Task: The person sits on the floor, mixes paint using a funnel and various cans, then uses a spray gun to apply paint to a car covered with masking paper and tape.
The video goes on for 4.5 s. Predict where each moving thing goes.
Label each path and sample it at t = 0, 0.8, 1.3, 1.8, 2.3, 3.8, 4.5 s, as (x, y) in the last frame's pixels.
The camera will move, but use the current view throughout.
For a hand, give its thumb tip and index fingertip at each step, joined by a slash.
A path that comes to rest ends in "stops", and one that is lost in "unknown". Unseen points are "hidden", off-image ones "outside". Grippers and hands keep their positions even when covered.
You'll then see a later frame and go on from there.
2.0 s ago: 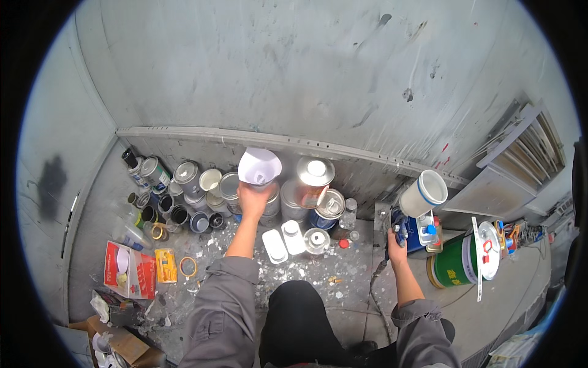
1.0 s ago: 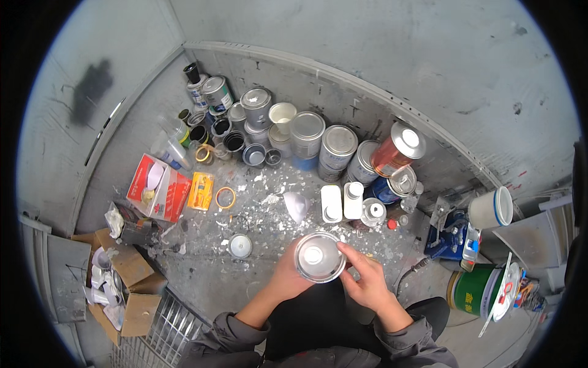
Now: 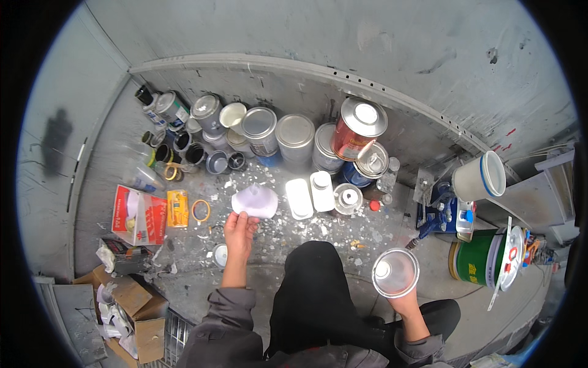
white paper cone strainer: (254, 201) (494, 150) (476, 119) (488, 214) (487, 240) (352, 193) (335, 289)
large translucent mixing cup with lid: (396, 273) (474, 296) (472, 296) (468, 297) (460, 301) (465, 302) (278, 356)
left hand: (243, 212)/(246, 210) (489, 165)/(500, 162) (486, 160)/(490, 145) (498, 230)/(517, 233) (491, 263)/(515, 259) (386, 258)/(386, 240) (347, 340)/(326, 324)
right hand: (376, 284)/(389, 259) (432, 293)/(453, 268) (432, 293)/(450, 268) (430, 293)/(446, 270) (424, 296)/(441, 272) (416, 304)/(433, 272) (338, 337)/(335, 317)

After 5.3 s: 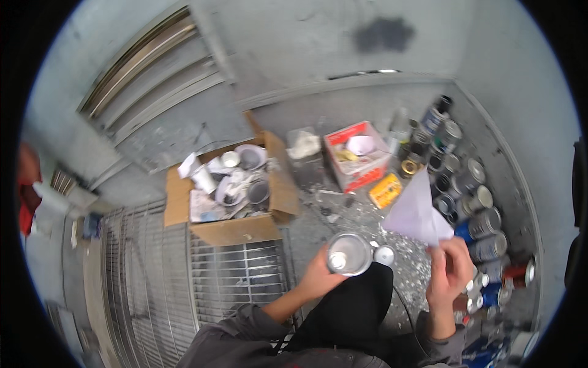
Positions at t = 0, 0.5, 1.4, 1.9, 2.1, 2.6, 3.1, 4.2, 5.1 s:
white paper cone strainer: (415, 213) (234, 169) stops
large translucent mixing cup with lid: (348, 255) (306, 234) (507, 234) stops
left hand: (350, 274)/(342, 242) (309, 253)/(295, 222) (497, 249)/(499, 230) (398, 183)/(400, 180) (377, 142)/(380, 140) (381, 140)/(379, 141) (379, 143)/(378, 144) (401, 121)/(392, 112) (402, 354)/(416, 333)
right hand: (429, 251)/(432, 246) (382, 251)/(384, 227) outside/(442, 355) (428, 321)/(431, 306) (437, 318)/(440, 303) (439, 350)/(446, 341) (439, 346)/(447, 337) outside outside

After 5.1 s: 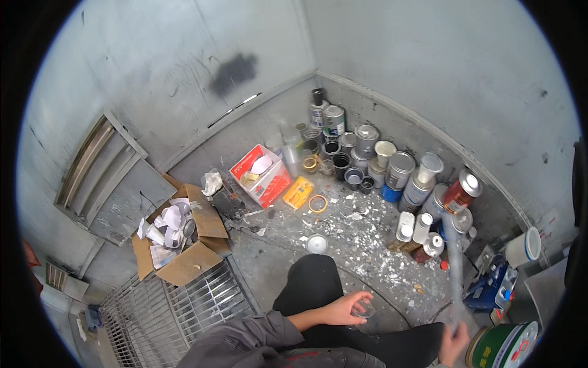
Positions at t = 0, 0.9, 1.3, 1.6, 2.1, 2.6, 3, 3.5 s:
small clear plastic cup: (362, 309) (306, 270) (312, 273) (315, 272) (320, 276) (309, 267) (341, 282) hidden
metal paint mixing ruler: (455, 271) (233, 179) (223, 181) (218, 167) (227, 189) hidden hidden hidden
left hand: (364, 321)/(372, 297) (311, 277)/(313, 256) (316, 280)/(319, 258) (318, 276)/(321, 255) (324, 282)/(325, 260) (311, 266)/(314, 247) (347, 281)/(354, 277) (360, 294)/(361, 282)
right hand: (448, 329)/(452, 323) (238, 183)/(250, 177) (224, 177)/(228, 171) (217, 164)/(220, 159) (227, 181)/(232, 177) (334, 242)/(343, 230) outside unknown

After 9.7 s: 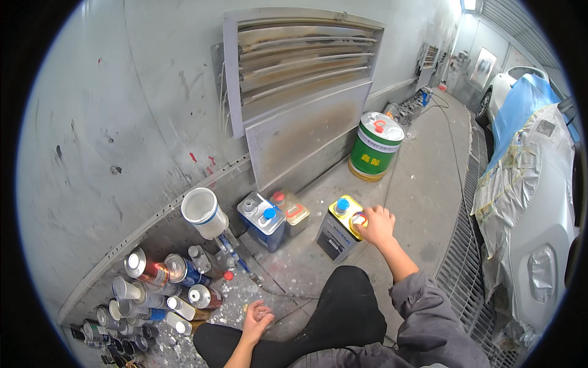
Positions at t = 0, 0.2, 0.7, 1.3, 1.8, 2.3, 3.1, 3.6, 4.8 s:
small clear plastic cup: (261, 316) (267, 310) (276, 303) (281, 302) stops
blue screw cap: (342, 205) (345, 200) (347, 202) (348, 203) (347, 202) (345, 200) (357, 207) (355, 209) hidden
left hand: (272, 316)/(262, 302) (276, 312)/(268, 299) (282, 308)/(276, 295) stops
right hand: (356, 224)/(366, 214) (339, 207)/(353, 203) (339, 203)/(353, 207) (345, 211)/(355, 202) (339, 204)/(353, 203) (338, 208)/(350, 201) (352, 213)/(358, 199) (349, 214)/(358, 203) (346, 219)/(349, 202)

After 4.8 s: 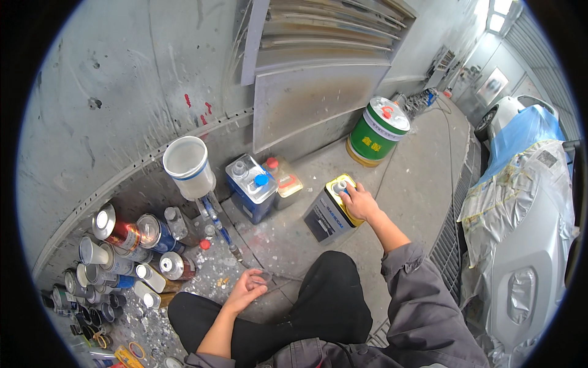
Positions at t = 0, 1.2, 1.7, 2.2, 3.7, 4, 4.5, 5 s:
small clear plastic cup: (259, 281) (289, 266) (286, 267) (283, 266) (280, 265) (281, 265) (282, 265) (282, 260)
rectangular can with yellow top: (333, 211) (350, 245) (342, 248) (342, 247) (338, 247) stops
left hand: (264, 289)/(259, 272) (294, 279)/(286, 250) (291, 278)/(283, 250) (288, 279)/(282, 250) (287, 279)/(282, 252) (287, 279)/(282, 252) (287, 279)/(282, 252) (288, 276)/(281, 246)
right hand: (340, 199)/(345, 183) (344, 273)/(322, 249) (328, 276)/(320, 253) (323, 277)/(317, 253) (321, 276)/(314, 256) (321, 278)/(316, 254) (322, 278)/(315, 254) (334, 277)/(312, 250)

